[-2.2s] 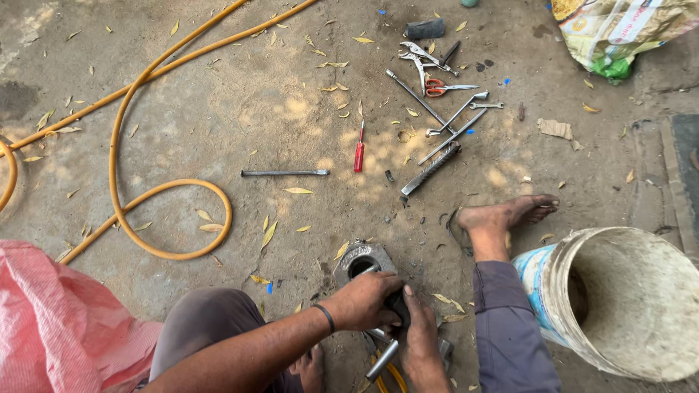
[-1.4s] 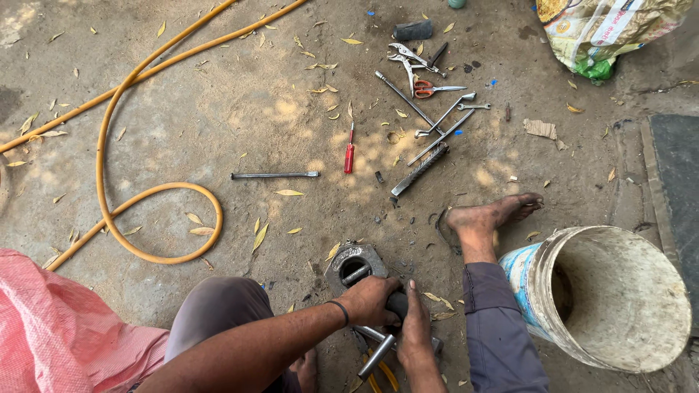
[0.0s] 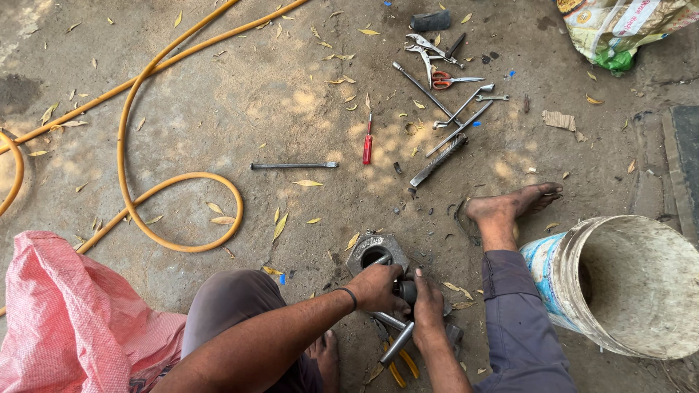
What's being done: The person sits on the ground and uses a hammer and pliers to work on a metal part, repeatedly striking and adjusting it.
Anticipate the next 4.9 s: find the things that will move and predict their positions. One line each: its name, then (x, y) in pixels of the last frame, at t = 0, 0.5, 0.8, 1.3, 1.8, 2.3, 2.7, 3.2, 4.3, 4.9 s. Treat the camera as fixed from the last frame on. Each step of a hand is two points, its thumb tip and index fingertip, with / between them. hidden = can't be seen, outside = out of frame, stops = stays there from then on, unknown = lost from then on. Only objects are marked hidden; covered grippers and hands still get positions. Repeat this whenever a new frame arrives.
dark cylindrical metal part: (406, 290) (416, 286) (415, 289) (412, 288) (411, 287) (409, 286) (416, 286) (419, 283) (414, 286) (409, 285)
left hand: (406, 310)/(398, 281) (404, 278)/(404, 267) (402, 285)/(399, 270) (402, 283)/(396, 270) (403, 277)/(397, 270) (404, 275)/(396, 267) (408, 284)/(404, 263) (406, 284)/(413, 262) (400, 289)/(404, 263) (410, 306)/(414, 264)
right hand: (421, 273)/(410, 280) (429, 270)/(420, 277) (426, 273)/(417, 280) (425, 273)/(417, 281) (424, 273)/(415, 279) (417, 273)/(414, 277) (432, 273)/(415, 276) (439, 277)/(420, 277) (430, 282)/(416, 275) (430, 283)/(406, 278)

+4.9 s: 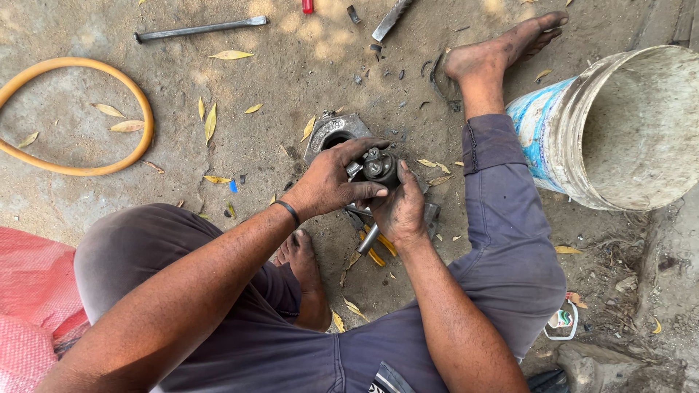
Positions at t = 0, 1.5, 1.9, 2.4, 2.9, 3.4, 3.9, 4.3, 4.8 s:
dark cylindrical metal part: (380, 170) (145, 132) (213, 153) (199, 143) (291, 162) (333, 153) (341, 146) (344, 130) (347, 140)
long flat steel chisel: (201, 28) (201, 28) (201, 28) (201, 28) (201, 28) (201, 28) (201, 28) (191, 33) (242, 35)
steel-handled hammer: (371, 235) (371, 235) (371, 235) (392, 205) (388, 213) (402, 206) stops
left hand: (383, 196)/(385, 144) (279, 54)/(289, 65) (312, 63)/(341, 92) (267, 52)/(316, 82) (341, 103)/(354, 131) (342, 123)/(349, 131) (263, 68)/(261, 69) (213, 22)/(209, 37) (235, 9)/outside
right hand: (405, 164)/(376, 161) (364, 223)/(385, 222) (362, 219)/(383, 216) (367, 238)/(382, 232) (348, 192)/(357, 183) (343, 170)/(365, 151) (342, 175)/(372, 164) (341, 184)/(370, 175) (341, 173)/(370, 164)

